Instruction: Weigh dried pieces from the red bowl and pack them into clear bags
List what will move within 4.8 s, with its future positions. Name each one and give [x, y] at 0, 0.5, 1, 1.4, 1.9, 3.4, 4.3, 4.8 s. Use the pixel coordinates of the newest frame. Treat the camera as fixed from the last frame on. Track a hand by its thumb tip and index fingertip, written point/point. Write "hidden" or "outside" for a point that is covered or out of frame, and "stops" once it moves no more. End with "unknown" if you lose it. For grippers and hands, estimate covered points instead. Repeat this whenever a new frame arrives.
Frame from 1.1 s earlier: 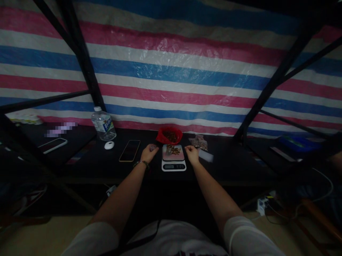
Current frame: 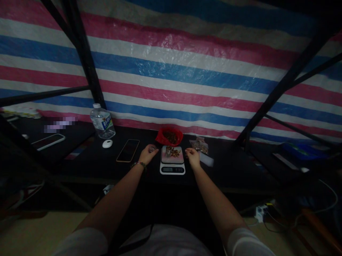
small clear zip bag: [152, 149] [152, 148] [156, 138] [158, 141] [165, 146] [162, 144] stops
small heap of brown dried pieces: [173, 152] [173, 152] [173, 152] [172, 149] [173, 144] [177, 149] [174, 153] [172, 154]
left hand: [158, 150]/[156, 148] [158, 150]/[156, 149] [161, 138]/[158, 137] [163, 143]/[161, 138] [170, 149]/[168, 141] [168, 148]/[166, 143] stops
right hand: [186, 151]/[186, 150] [178, 134]/[177, 131] [172, 148]/[172, 142] [169, 151]/[169, 146] [172, 146]/[172, 138] [180, 145]/[178, 136] [172, 150]/[171, 151] [174, 153]/[170, 152]

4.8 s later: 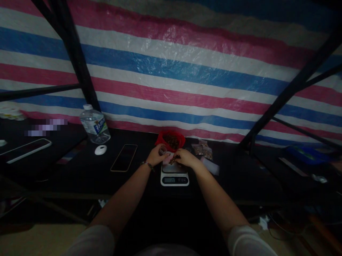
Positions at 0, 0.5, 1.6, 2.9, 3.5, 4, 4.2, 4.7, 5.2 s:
small heap of brown dried pieces: [174, 161] [169, 151] [161, 149] stops
right hand: [176, 160]/[172, 160] [171, 150]/[168, 150] [168, 140]/[163, 141] [167, 148]/[163, 148] [179, 164]/[177, 159] [179, 163]/[176, 164] [178, 161]/[175, 162] [178, 158]/[173, 159] [163, 150]/[160, 150]

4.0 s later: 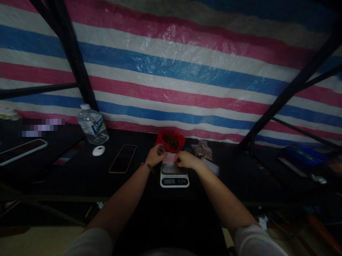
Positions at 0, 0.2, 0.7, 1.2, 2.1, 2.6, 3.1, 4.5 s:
small clear zip bag: [161, 150] [161, 150] [161, 151] [162, 152] [161, 151] [168, 149] [169, 151] [171, 156]
small heap of brown dried pieces: [161, 151] [161, 151] [161, 152] [162, 153] [161, 151] [168, 149] [169, 152] [172, 158]
right hand: [178, 163]/[176, 165] [178, 162]/[175, 163] [178, 159]/[173, 160] [163, 150]/[160, 150] [163, 149]/[161, 150] [175, 143]/[172, 144] [174, 146]/[172, 147] [174, 147]/[173, 147]

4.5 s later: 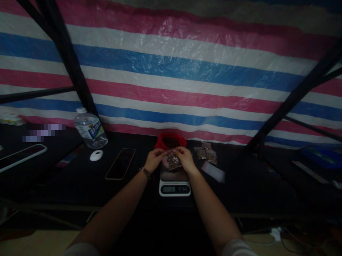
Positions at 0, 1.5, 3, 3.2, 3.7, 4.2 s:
small clear zip bag: [172, 160] [170, 162] [200, 151] stops
small heap of brown dried pieces: [173, 162] [171, 164] [202, 154] stops
left hand: [167, 153]/[166, 154] [167, 154]/[167, 155] [174, 143]/[175, 143] [178, 143]/[175, 140] [178, 144]/[176, 140] unknown
right hand: [174, 151]/[173, 152] [172, 152]/[170, 154] [185, 155]/[186, 147] [185, 156]/[184, 150] stops

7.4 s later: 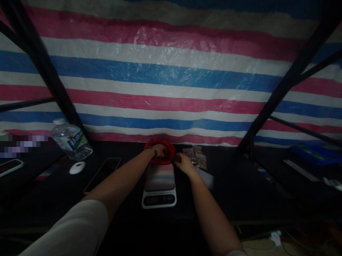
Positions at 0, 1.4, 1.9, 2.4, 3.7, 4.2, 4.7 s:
left hand: [165, 156]/[166, 154] [171, 155]/[174, 153] [172, 153]/[178, 151] [166, 158]/[167, 157] [166, 152]/[167, 151] [170, 157]/[173, 155] [171, 153]/[176, 150]
right hand: [176, 163]/[175, 156] [169, 159]/[170, 153] [169, 158]/[169, 153] [175, 156]/[177, 149] [171, 160]/[171, 152] stops

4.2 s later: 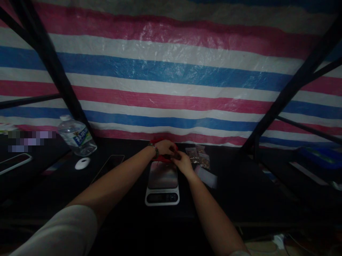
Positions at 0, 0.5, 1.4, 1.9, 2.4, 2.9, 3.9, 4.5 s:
left hand: [173, 155]/[176, 153] [174, 152]/[179, 149] [168, 158]/[167, 156] [173, 150]/[175, 149] [175, 152]/[178, 149] [174, 151]/[178, 149] unknown

